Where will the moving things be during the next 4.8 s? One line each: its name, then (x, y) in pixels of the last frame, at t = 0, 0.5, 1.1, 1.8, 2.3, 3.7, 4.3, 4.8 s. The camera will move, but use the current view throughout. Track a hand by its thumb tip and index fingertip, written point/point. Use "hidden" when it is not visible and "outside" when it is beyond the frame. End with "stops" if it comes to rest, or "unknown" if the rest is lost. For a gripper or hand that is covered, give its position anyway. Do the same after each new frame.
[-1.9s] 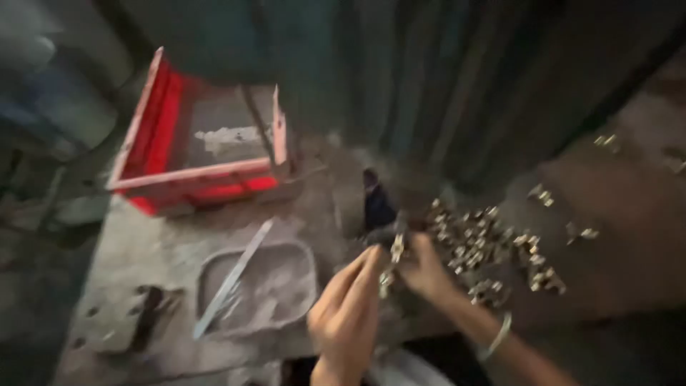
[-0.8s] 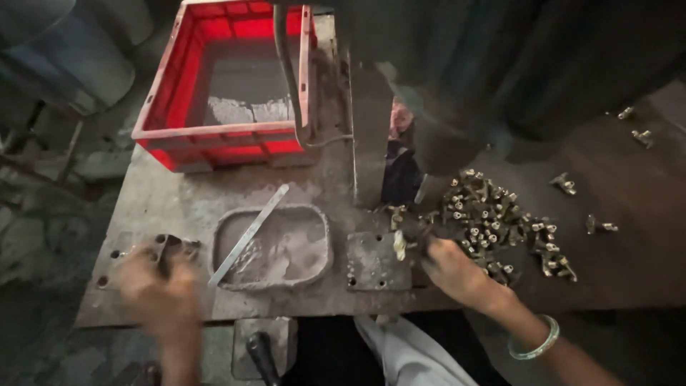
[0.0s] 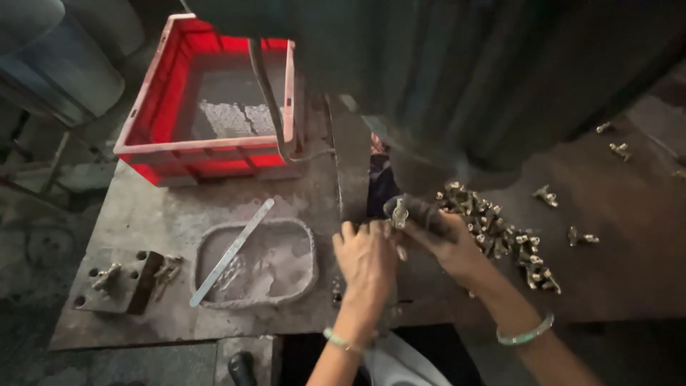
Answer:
left hand: (390, 244)/(380, 230) (349, 277)/(364, 255) (386, 299)/(387, 267) (389, 299)/(382, 261) (376, 277)/(372, 244) (371, 283)/(371, 250) (368, 275)/(365, 245) (369, 277)/(365, 249)

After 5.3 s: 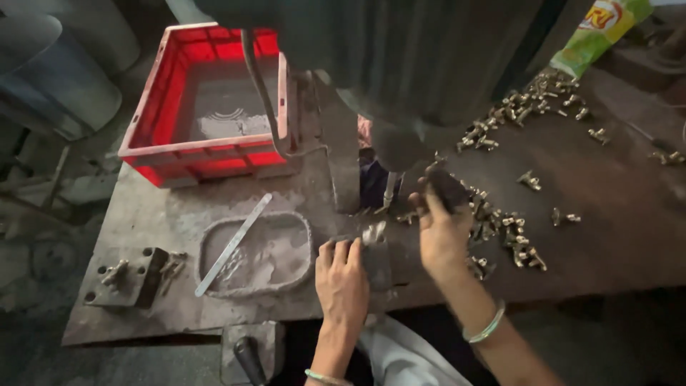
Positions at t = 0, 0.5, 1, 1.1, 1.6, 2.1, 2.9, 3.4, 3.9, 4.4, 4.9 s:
brass valve body: (373, 233) (403, 252) (402, 245) (398, 238) (387, 198) (390, 197) (394, 236) (407, 239) (424, 244) (468, 234) (443, 206)
small tapered brass plug: hidden hidden hidden hidden hidden hidden hidden hidden (395, 265) (433, 293) (443, 314)
left hand: (356, 268)/(357, 241) (393, 257)/(390, 236) (397, 259)/(391, 241) (380, 258)/(374, 236) (359, 274)/(350, 240) (362, 282)/(357, 240) (354, 254)/(357, 231) (348, 255)/(347, 243) (383, 282)/(376, 262) (424, 312)/(414, 290) (440, 341)/(420, 321)
right hand: (429, 190)/(436, 177) (429, 245)/(430, 231) (391, 260)/(384, 252) (382, 243)/(376, 240) (365, 200)/(367, 193) (359, 194)/(358, 194) (381, 245)/(383, 236) (406, 269)/(403, 268) (436, 256)/(429, 238) (480, 250)/(475, 237) (448, 225)/(455, 209)

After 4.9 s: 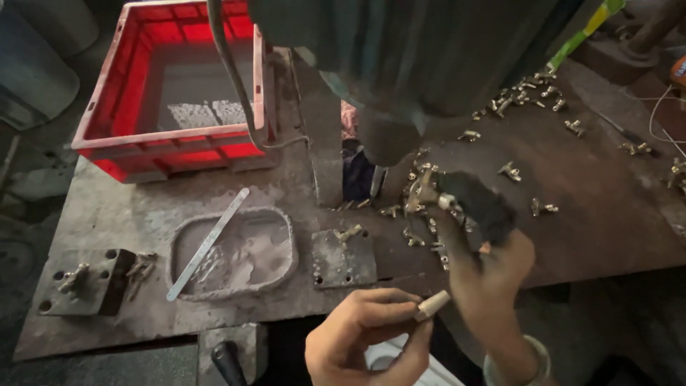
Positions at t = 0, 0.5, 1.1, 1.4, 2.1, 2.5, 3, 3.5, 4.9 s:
brass valve body: (431, 195) (427, 221) (406, 242) (367, 258) (348, 244) (364, 229) (369, 190) stops
small tapered brass plug: (433, 305) (409, 296) (309, 250) (279, 235) (331, 247) hidden hidden hidden hidden
left hand: (430, 331)/(410, 313) (399, 320)/(386, 301) (272, 245)/(272, 242) (266, 240)/(264, 227) (320, 252)/(319, 239) (361, 241)/(354, 223) (360, 206)/(333, 185) (344, 255)/(343, 218) (349, 260)/(345, 232)
right hand: (436, 214)/(443, 198) (444, 240)/(445, 217) (422, 245)/(407, 249) (380, 273)/(376, 256) (362, 259)/(359, 242) (376, 250)/(374, 230) (375, 206)/(366, 196) (371, 197)/(363, 198) (345, 183)/(342, 183)

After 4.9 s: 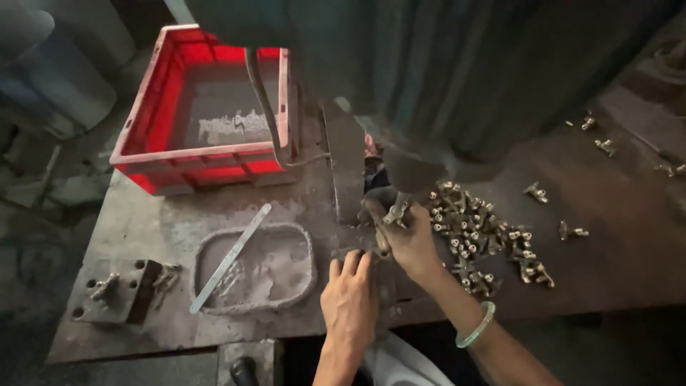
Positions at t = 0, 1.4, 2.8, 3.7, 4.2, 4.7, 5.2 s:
brass valve body: (105, 287) (105, 287) hidden hidden hidden hidden (418, 309)
left hand: (371, 283)/(368, 254) (368, 288)/(369, 257) (153, 282)/(147, 264) unknown
right hand: (370, 207)/(367, 207) (368, 215)/(365, 212) (414, 313)/(412, 278) (507, 311)/(508, 294) (464, 269)/(477, 261) (471, 220)/(479, 217) (463, 302)/(460, 284)

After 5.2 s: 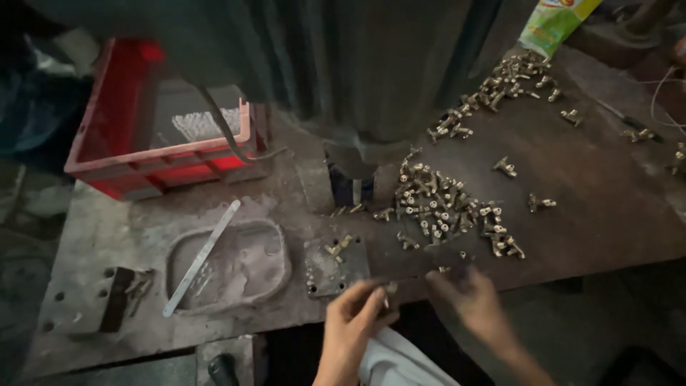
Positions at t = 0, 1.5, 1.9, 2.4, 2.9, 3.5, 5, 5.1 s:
brass valve body: (387, 295) (391, 283) (352, 275) (305, 266) (305, 238) (349, 196) (353, 203) (353, 201)
left hand: (379, 293)/(386, 287) (297, 276)/(301, 264) (253, 263)/(252, 260) (249, 253)/(253, 243) (299, 253)/(301, 236) (380, 270)/(375, 239) (346, 294)/(350, 257) (340, 292)/(334, 253)
right hand: (434, 283)/(432, 265) (416, 289)/(403, 284) (358, 284)/(352, 276) (322, 278)/(311, 275) (340, 259)/(337, 241) (355, 219)/(353, 214) (362, 207)/(346, 200) (361, 208)/(346, 204)

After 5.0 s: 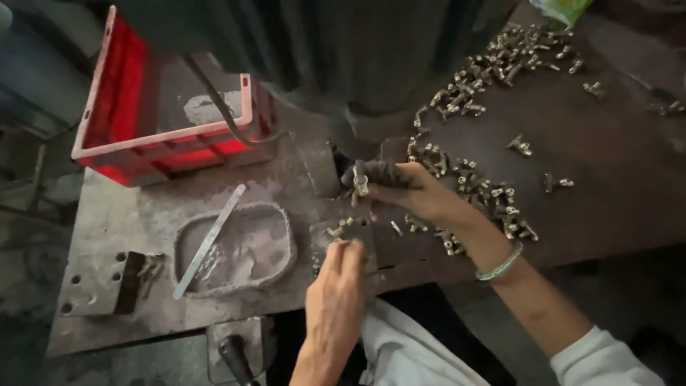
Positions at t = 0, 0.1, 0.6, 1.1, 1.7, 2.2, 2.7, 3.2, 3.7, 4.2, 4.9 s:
brass valve body: (340, 228) (340, 228) (340, 228) (340, 228) (340, 228) (340, 228) (346, 224) (325, 250) (324, 243) (322, 236) hidden
brass valve body: hidden hidden (348, 255) (348, 255) (348, 255) (341, 256) (330, 258) (330, 258) (330, 258) (330, 258) hidden
small tapered brass plug: (397, 228) (397, 228) hidden hidden (269, 245) hidden hidden hidden hidden hidden hidden
left hand: (354, 276)/(358, 240) (349, 275)/(343, 236) (404, 245)/(404, 230) (267, 251)/(265, 239) (276, 257)/(277, 247) (337, 283)/(329, 275) (330, 244)/(324, 227) (319, 260)/(312, 242) (331, 230)/(331, 203) (331, 315)/(334, 300) (347, 202)/(335, 178)
right hand: (370, 189)/(354, 182) (369, 190)/(353, 186) (367, 195)/(363, 181) (363, 196)/(355, 186) (363, 198)/(356, 192) (359, 198)/(350, 186) (362, 198)/(356, 188) (364, 197)/(356, 187) (380, 220)/(376, 208) (389, 309)/(388, 297) (368, 207)/(361, 190)

